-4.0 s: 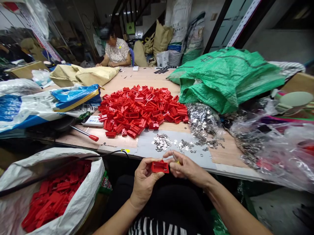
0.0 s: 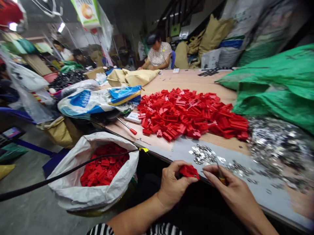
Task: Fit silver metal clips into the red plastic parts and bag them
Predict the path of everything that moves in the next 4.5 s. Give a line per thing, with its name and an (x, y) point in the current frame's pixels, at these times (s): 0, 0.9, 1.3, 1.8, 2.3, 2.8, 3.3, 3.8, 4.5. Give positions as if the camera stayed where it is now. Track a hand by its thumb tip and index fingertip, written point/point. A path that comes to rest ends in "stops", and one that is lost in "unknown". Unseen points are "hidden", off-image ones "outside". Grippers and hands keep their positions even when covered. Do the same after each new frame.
red plastic part: (189, 172) (197, 179) (191, 169) (190, 165) (190, 166) (192, 165) (190, 166) (190, 165) (189, 168)
small yellow-handled screwdriver: (221, 176) (225, 182) (211, 181) (203, 176) (204, 175) (198, 173) (202, 175) stops
left hand: (200, 181)/(192, 166) (204, 187)/(200, 173) (198, 176)/(196, 165) (194, 171)/(199, 161) (194, 171)/(199, 161) (196, 171)/(199, 160) (195, 172)/(198, 162) (195, 172)/(198, 160) (197, 173)/(195, 165)
right hand: (205, 172)/(205, 171) (210, 173)/(207, 174) (214, 176)/(205, 171) (206, 175)/(199, 172) (205, 173)/(199, 172) (202, 172)/(195, 171) (205, 173)/(200, 173) (205, 172)/(199, 175) (206, 174)/(199, 173)

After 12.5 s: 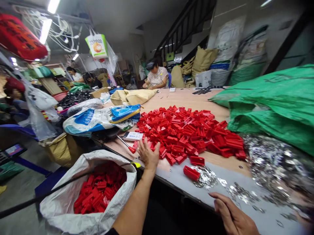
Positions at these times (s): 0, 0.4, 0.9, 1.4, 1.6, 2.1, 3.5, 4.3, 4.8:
red plastic part: (191, 173) (191, 173) (191, 173) (191, 173) (191, 173) (193, 175) (195, 189) (199, 195) (198, 194)
silver metal clip: hidden hidden hidden hidden hidden hidden (227, 184) (205, 191) (205, 191)
left hand: (157, 144)/(147, 139) (150, 143)/(140, 139) (162, 151)/(153, 144) (167, 156)/(159, 146) (175, 165)/(170, 152) (187, 177)/(191, 177) (194, 191)/(194, 184) (196, 196)/(201, 191) (195, 195)/(201, 192)

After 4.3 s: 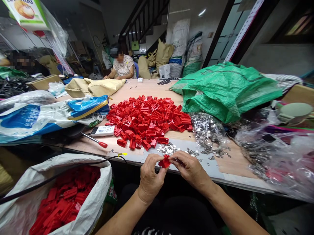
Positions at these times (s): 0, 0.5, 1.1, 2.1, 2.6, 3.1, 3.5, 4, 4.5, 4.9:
small yellow-handled screwdriver: hidden hidden hidden hidden hidden (182, 163) (183, 162) (185, 163) (181, 170) (181, 169)
red plastic part: (165, 163) (164, 162) (166, 162) (168, 163) (168, 163) (167, 163) (168, 162) (170, 165) (165, 171) (164, 169)
left hand: (163, 164)/(166, 159) (163, 163)/(166, 160) (164, 164)/(167, 161) (165, 166)/(170, 162) (165, 165)/(170, 162) (165, 164)/(168, 161) (166, 164)/(170, 160) (169, 168)/(170, 162) (169, 176)/(166, 169) (169, 174)/(166, 165)
right hand: (171, 159)/(169, 162) (173, 160)/(170, 162) (175, 159)/(172, 159) (173, 160)/(174, 164) (174, 161)/(175, 165) (174, 160)/(176, 165) (174, 159)/(177, 164) (174, 162)/(178, 163) (170, 169)/(176, 171) (171, 167)/(175, 169)

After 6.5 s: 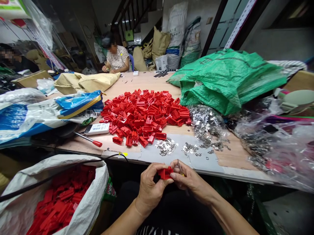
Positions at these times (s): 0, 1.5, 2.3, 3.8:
small yellow-handled screwdriver: (181, 171) hidden hidden (161, 161)
red plastic part: (165, 174) (154, 160) (159, 161) (154, 157)
silver metal clip: hidden (171, 148) (166, 162) hidden
left hand: (172, 178)/(168, 168) (152, 157)/(151, 153) (160, 161)/(158, 149) (158, 160)/(159, 151)
right hand: (172, 171)/(172, 171) (172, 147)/(173, 150) (166, 167)/(164, 160) (164, 160)/(159, 162)

